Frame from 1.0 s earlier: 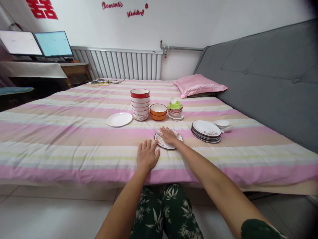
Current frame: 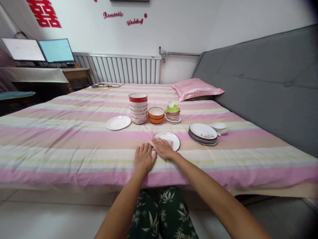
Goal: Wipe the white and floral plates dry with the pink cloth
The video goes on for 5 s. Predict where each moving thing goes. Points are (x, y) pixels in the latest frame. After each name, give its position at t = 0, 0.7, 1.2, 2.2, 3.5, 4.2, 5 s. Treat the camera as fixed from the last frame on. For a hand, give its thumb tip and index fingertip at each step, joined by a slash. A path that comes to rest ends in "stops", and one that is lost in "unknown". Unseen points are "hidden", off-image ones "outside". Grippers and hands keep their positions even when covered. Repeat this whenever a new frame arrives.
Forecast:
white floral plate with dark rim: (166, 142) (166, 142) (166, 142) (166, 142) (166, 142) (166, 142) (164, 122)
pale pink cloth: (163, 143) (162, 133) (163, 139) (156, 143) (171, 138) (172, 137) (172, 122)
right hand: (153, 147)/(151, 140) (162, 127)/(159, 127) (162, 136)/(165, 129) (155, 145)/(153, 138) (171, 139)/(170, 134) (169, 138)/(172, 131) (170, 118)/(171, 116)

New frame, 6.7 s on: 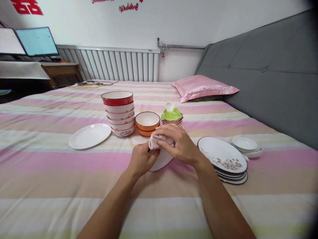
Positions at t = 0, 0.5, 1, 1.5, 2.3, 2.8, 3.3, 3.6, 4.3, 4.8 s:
white floral plate with dark rim: (162, 155) (163, 152) (161, 154) (162, 154) (162, 153) (166, 147) (162, 147) (162, 150) (165, 146) (159, 147)
pale pink cloth: (159, 141) (168, 135) (158, 140) (162, 138) (161, 140) (172, 131) (168, 132) (162, 138) (174, 131) (168, 134)
left hand: (157, 148)/(155, 154) (157, 147)/(159, 138) (157, 151)/(161, 142) (159, 145)/(154, 154) (158, 152)/(159, 144) (151, 149)/(152, 152) (147, 142)/(150, 136) (152, 144)/(155, 138) (149, 148)/(144, 157) (146, 141)/(146, 141)
right hand: (160, 142)/(152, 136) (172, 137)/(166, 127) (163, 141)/(152, 135) (174, 141)/(156, 130) (164, 143)/(153, 135) (176, 134)/(167, 127) (172, 135)/(162, 127) (168, 139)/(158, 135) (179, 134)/(169, 127) (173, 135)/(162, 128)

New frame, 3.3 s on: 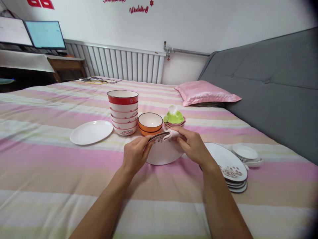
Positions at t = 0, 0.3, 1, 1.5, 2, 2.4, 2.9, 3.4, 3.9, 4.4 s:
pale pink cloth: (172, 134) (167, 140) (178, 133) (172, 136) (175, 136) (180, 137) (179, 140) (172, 141) (176, 142) (179, 145)
left hand: (151, 142)/(154, 136) (155, 145)/(158, 139) (152, 149)/(146, 157) (150, 141)/(150, 141) (154, 149)/(149, 144) (152, 156)/(149, 162) (148, 140)/(147, 143) (150, 142)/(151, 140) (151, 142)/(150, 141) (147, 154)/(146, 158)
right hand: (177, 138)/(167, 129) (172, 141)/(162, 136) (183, 137)/(173, 129) (178, 138)/(167, 130) (180, 138)/(170, 133) (182, 136)/(174, 131) (183, 136)/(174, 129) (178, 141)/(166, 132) (172, 139)/(169, 134) (180, 143)/(173, 135)

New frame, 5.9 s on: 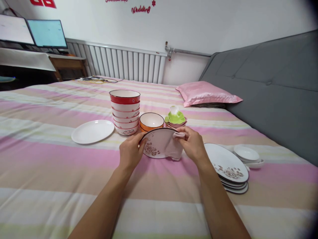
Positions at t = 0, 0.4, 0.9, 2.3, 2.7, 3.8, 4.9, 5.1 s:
white floral plate with dark rim: (160, 144) (159, 144) (159, 144) (166, 146) (162, 145) (164, 146) (162, 149) (161, 151)
pale pink cloth: (175, 146) (175, 147) (179, 144) (173, 134) (170, 134) (171, 135) (165, 138) (162, 141)
left hand: (145, 139)/(146, 134) (146, 139)/(146, 136) (145, 139)/(147, 135) (152, 149)/(150, 154) (148, 139)/(148, 139) (150, 149)/(148, 152) (153, 142)/(153, 140) (154, 142)/(156, 140)
right hand: (177, 137)/(176, 132) (174, 142)/(173, 138) (184, 143)/(177, 137) (179, 138)/(169, 130) (175, 137)/(165, 130) (177, 137)/(168, 131) (173, 139)/(161, 132) (168, 141)/(158, 136)

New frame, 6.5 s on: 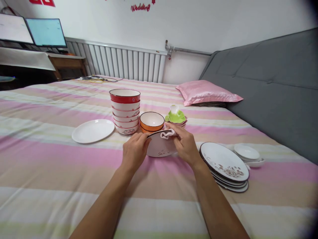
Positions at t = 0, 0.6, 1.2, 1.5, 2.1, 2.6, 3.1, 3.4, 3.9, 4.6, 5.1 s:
pale pink cloth: (168, 134) (161, 140) (173, 137) (175, 134) (172, 133) (165, 138) (174, 132) (176, 130) (171, 133) (167, 136) (174, 132)
left hand: (149, 138)/(150, 136) (152, 142)/(157, 138) (151, 147)/(151, 145) (151, 149)/(151, 153) (152, 139)/(152, 139) (156, 142)/(157, 141) (153, 151)/(151, 156) (152, 142)/(149, 149) (151, 138)/(149, 141) (158, 144)/(154, 141) (154, 149)/(153, 153)
right hand: (176, 137)/(164, 123) (168, 141)/(157, 128) (182, 142)/(171, 134) (182, 138)/(174, 132) (179, 138)/(170, 129) (171, 139)/(164, 137) (183, 137)/(173, 131) (184, 135)/(175, 126) (178, 136)/(169, 130) (173, 136)/(166, 133) (183, 136)/(174, 130)

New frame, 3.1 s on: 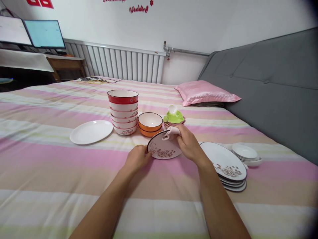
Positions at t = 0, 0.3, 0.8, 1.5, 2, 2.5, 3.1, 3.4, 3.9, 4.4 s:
white floral plate with dark rim: (164, 145) (165, 143) (161, 146) (162, 149) (166, 146) (159, 149) (156, 156) (156, 159) stops
pale pink cloth: (171, 133) (174, 131) (168, 133) (165, 137) (172, 133) (170, 141) (176, 135) (171, 139) (154, 145) hidden
left hand: (152, 151)/(150, 157) (150, 143)/(147, 149) (149, 138)/(146, 142) (156, 144)/(152, 142) (152, 149)/(151, 154) (147, 137)/(143, 145) (142, 143)/(139, 153) (142, 151)/(138, 158) (141, 152)/(137, 157) (137, 149)/(135, 151)
right hand: (180, 137)/(171, 131) (181, 136)/(172, 126) (175, 136)/(167, 131) (170, 137)/(164, 134) (181, 137)/(172, 131) (174, 135)/(167, 129) (186, 130)/(180, 123) (179, 128)/(173, 123) (155, 152)/(153, 136) unknown

